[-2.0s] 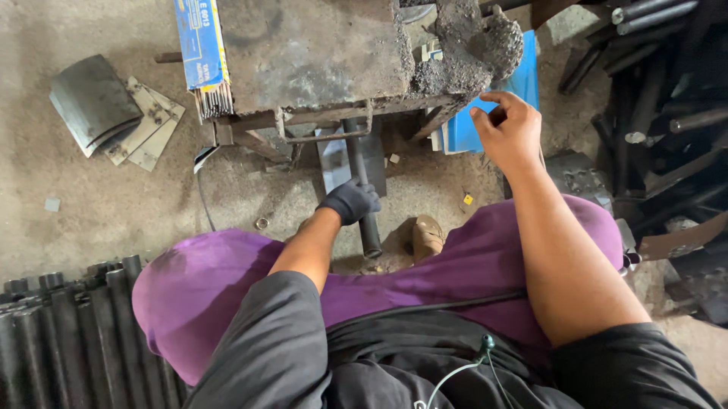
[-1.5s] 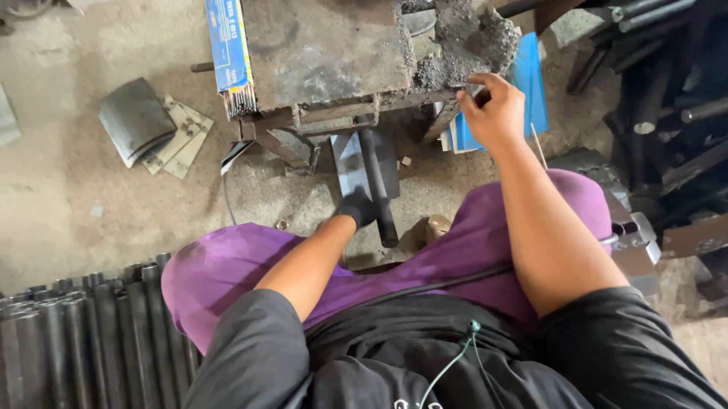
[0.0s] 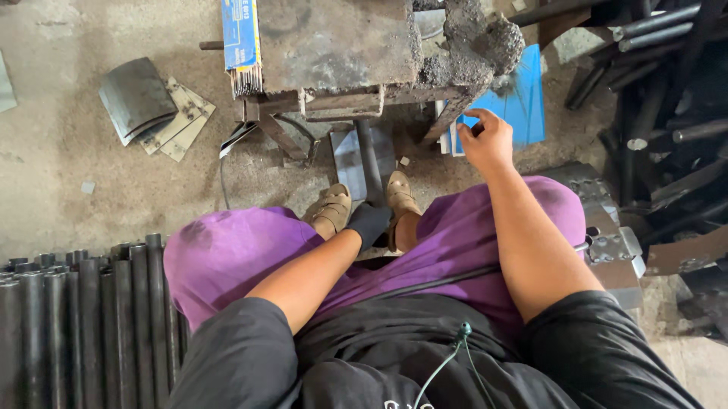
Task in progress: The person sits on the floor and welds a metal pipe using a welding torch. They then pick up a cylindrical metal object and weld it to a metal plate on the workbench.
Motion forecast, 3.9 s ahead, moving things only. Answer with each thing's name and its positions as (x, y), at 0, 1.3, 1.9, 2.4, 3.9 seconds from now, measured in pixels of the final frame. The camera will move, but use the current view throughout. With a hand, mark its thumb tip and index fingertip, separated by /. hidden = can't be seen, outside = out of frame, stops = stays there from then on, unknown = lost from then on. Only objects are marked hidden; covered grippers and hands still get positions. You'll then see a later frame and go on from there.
left hand: (392, 212)/(388, 213) (389, 242)/(415, 223) (382, 250)/(411, 215) (387, 250)/(412, 216) (379, 219)/(380, 159)
right hand: (460, 126)/(467, 113) (468, 132)/(475, 121) stops

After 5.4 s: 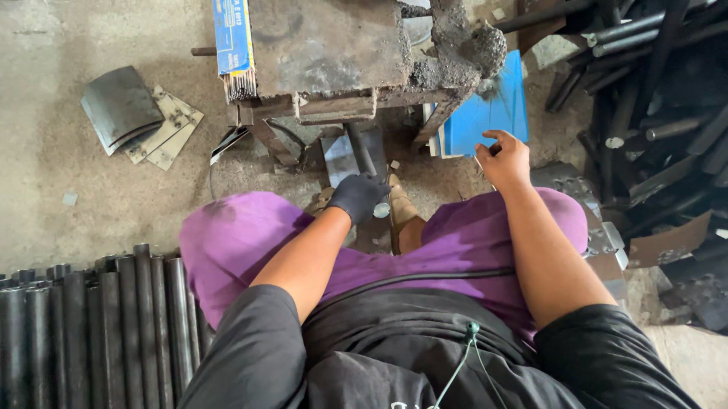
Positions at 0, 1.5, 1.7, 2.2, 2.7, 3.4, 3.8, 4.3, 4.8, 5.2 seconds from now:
metal pipe with attached square plate: (364, 161) (352, 165) (359, 169) (344, 192) (365, 227) (348, 182) (365, 157) (314, 81) (355, 75) (339, 66)
left hand: (369, 204)/(382, 195) (364, 169)/(366, 159) (367, 156)/(367, 141) (369, 62)/(346, 38) (312, 1)/(337, 4) (348, 101)/(386, 42) (363, 94)/(407, 20) (350, 123)/(355, 18) (290, 161)/(287, 170) (295, 149)/(296, 162)
right hand: (478, 147)/(485, 134) (480, 131)/(488, 118) (490, 127)/(494, 119) (537, 124)/(543, 119) (530, 131)/(536, 125) (504, 124)/(511, 115) (466, 116)/(471, 108) (464, 65)/(469, 54) outside outside

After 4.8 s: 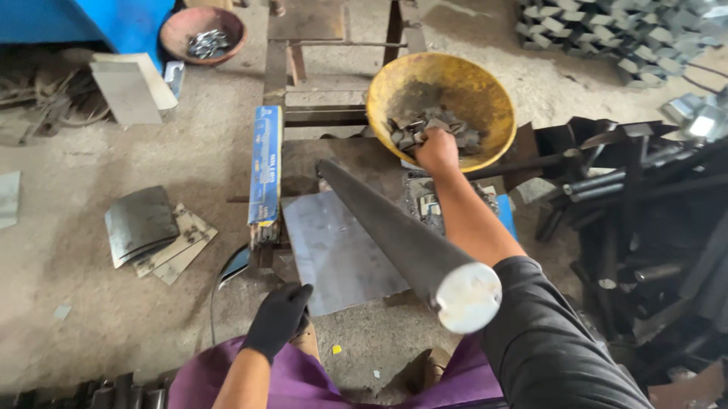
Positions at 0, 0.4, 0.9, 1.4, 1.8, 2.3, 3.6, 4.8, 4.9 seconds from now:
metal pipe with attached square plate: (375, 222) (365, 214) (364, 186) (359, 163) stops
welding electrode holder with rod: hidden hidden hidden hidden hidden hidden (505, 222) (455, 232) (455, 233)
small flat metal piece: hidden hidden (451, 240) (430, 354) (440, 375) (405, 327) hidden hidden hidden
left hand: (307, 288)/(302, 297) (312, 277)/(312, 289) (308, 262)/(301, 265) (420, 361)/(426, 358) (434, 382)/(436, 380) (406, 336)/(407, 335) (328, 196)/(324, 195) (336, 174)/(333, 178) (335, 174)/(333, 178)
right hand: (420, 145)/(423, 138) (438, 139)/(439, 129) (463, 242)/(458, 228) (437, 355)/(430, 347) (451, 378)/(437, 358) (611, 383)/(599, 391) (491, 220)/(505, 210) (450, 220)/(452, 220) (450, 220)/(452, 220)

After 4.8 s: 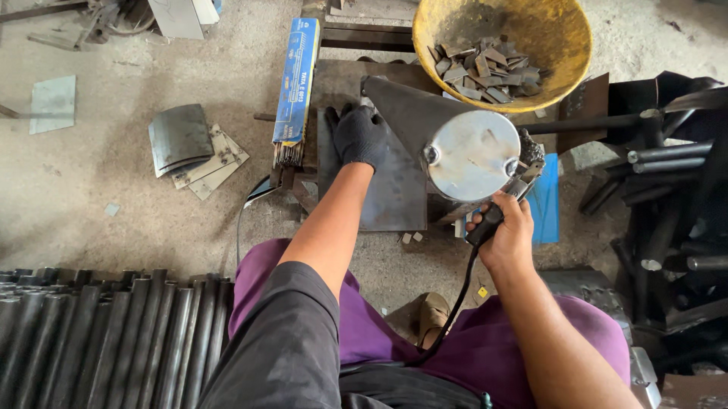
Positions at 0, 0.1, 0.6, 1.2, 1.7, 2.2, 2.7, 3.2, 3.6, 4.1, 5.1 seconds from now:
metal pipe with attached square plate: (404, 119) (404, 119) (404, 119) (404, 119) (404, 119) (404, 119) (404, 119) (404, 119) (404, 119) (403, 132) (357, 138)
welding electrode holder with rod: (500, 208) (501, 209) (502, 205) (491, 212) (491, 211) (491, 210) (488, 210) (509, 207) (525, 203) (550, 172) (520, 167)
left hand: (378, 113)/(374, 117) (377, 113)/(374, 117) (361, 116)/(365, 118) (380, 126)/(386, 122) (385, 130)/(390, 124) (385, 132)/(389, 123) (383, 133)/(386, 121) (383, 136)/(384, 121) (366, 131)/(363, 113) (407, 144)/(412, 104) (397, 148)/(375, 106)
right hand: (500, 193)/(501, 192) (499, 194)/(501, 193) (495, 194)/(502, 194) (488, 198)/(492, 201) (485, 198)/(488, 200) (485, 197)/(489, 198) (485, 196)/(486, 198) (508, 194)/(506, 195) (518, 190)/(523, 193) (505, 201)/(569, 160) (479, 195)/(536, 150)

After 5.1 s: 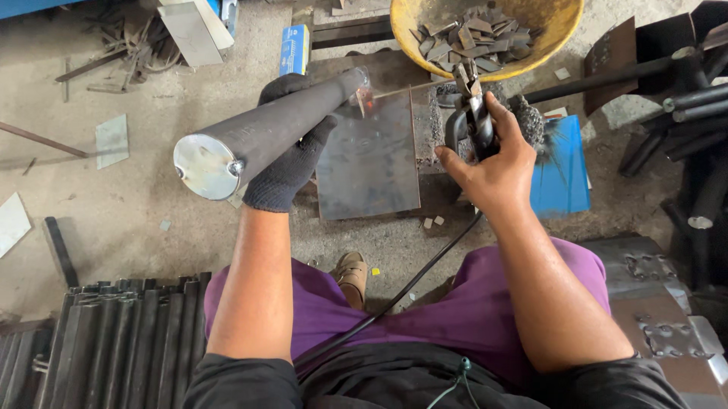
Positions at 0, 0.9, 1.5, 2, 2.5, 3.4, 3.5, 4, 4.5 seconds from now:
welding electrode holder with rod: (477, 116) (459, 120) (465, 122) stops
left hand: (339, 119)/(308, 84) (339, 116)/(318, 83) (341, 118)/(318, 86) (341, 120)/(322, 88) (339, 119)/(323, 88) (336, 117)/(321, 87) (337, 118)/(320, 86) (338, 120)/(325, 89) (338, 118)/(328, 89)
right hand: (440, 151)/(492, 95) (427, 160)/(474, 102) (433, 157)/(480, 101) stops

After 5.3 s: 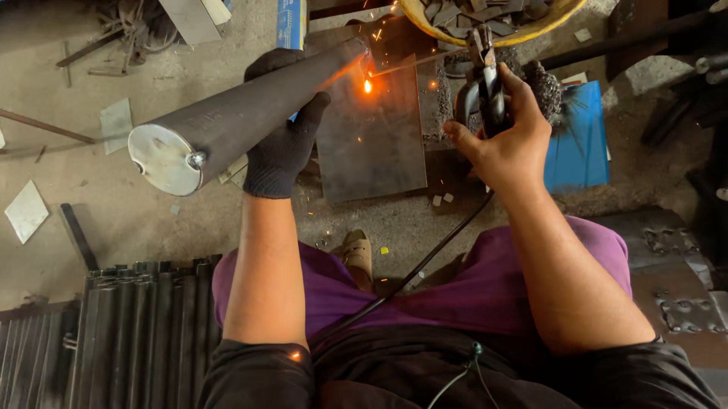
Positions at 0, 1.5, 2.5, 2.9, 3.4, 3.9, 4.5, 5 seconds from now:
welding electrode holder with rod: (487, 86) (486, 88) (485, 97) (502, 92) (483, 97) stops
left hand: (327, 97)/(308, 72) (330, 102)/(308, 81) (333, 104)/(310, 81) (335, 104)/(314, 85) (335, 99)/(320, 69) (328, 103)/(309, 79) (334, 99)/(314, 74) (335, 101)/(309, 67)
right hand: (448, 126)/(500, 68) (452, 126)/(500, 71) (462, 131)/(499, 76) (467, 125)/(497, 85) (451, 137)/(470, 96) (452, 129)/(476, 89) (456, 129)/(477, 90) (452, 131)/(472, 97)

